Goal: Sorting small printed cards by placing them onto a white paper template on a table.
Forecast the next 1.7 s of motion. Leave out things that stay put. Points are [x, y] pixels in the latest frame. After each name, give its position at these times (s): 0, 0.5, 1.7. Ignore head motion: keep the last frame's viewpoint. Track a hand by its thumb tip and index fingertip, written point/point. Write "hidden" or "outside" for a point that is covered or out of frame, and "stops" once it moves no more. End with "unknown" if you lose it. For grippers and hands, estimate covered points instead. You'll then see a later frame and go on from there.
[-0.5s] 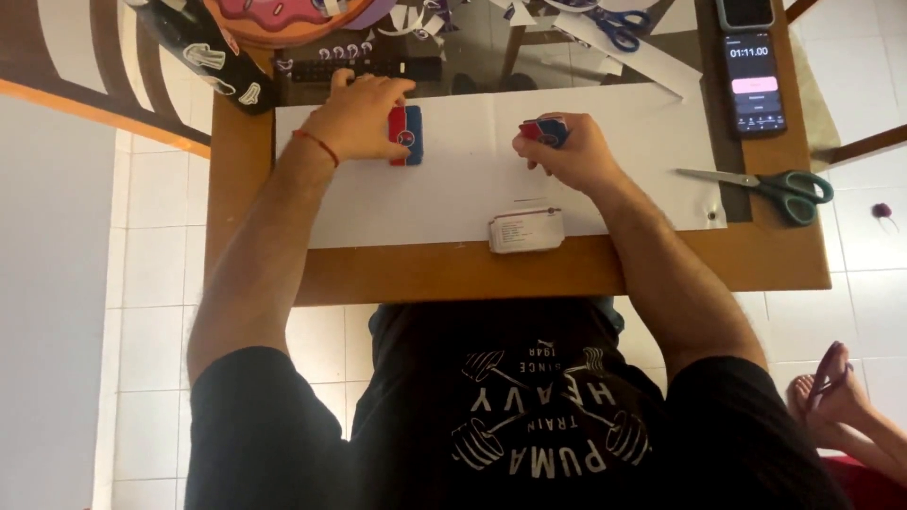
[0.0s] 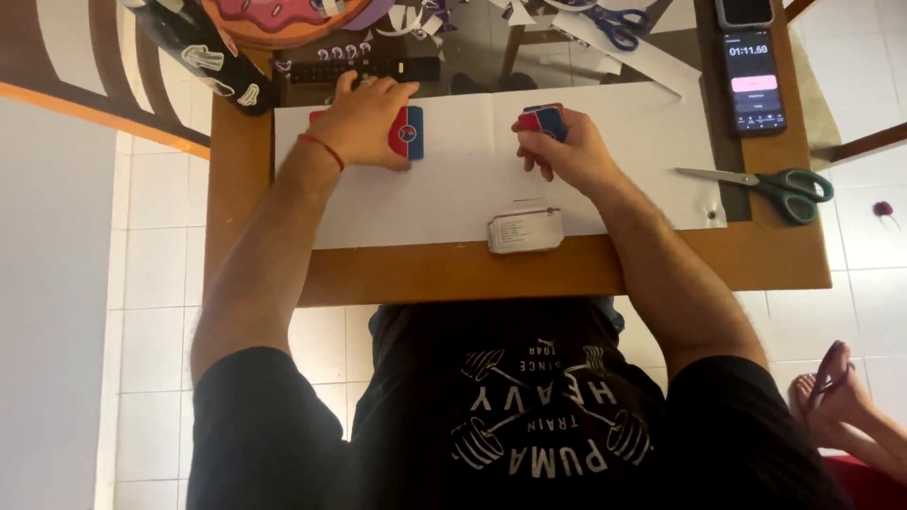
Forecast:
small bunch of red and blue cards: [541, 127] [537, 136] [519, 223]
left hand: [412, 169]/[417, 89] [413, 166]/[415, 89] [495, 265]/[486, 218]
right hand: [521, 133]/[519, 133] [542, 145]/[510, 136] [522, 259]/[512, 207]

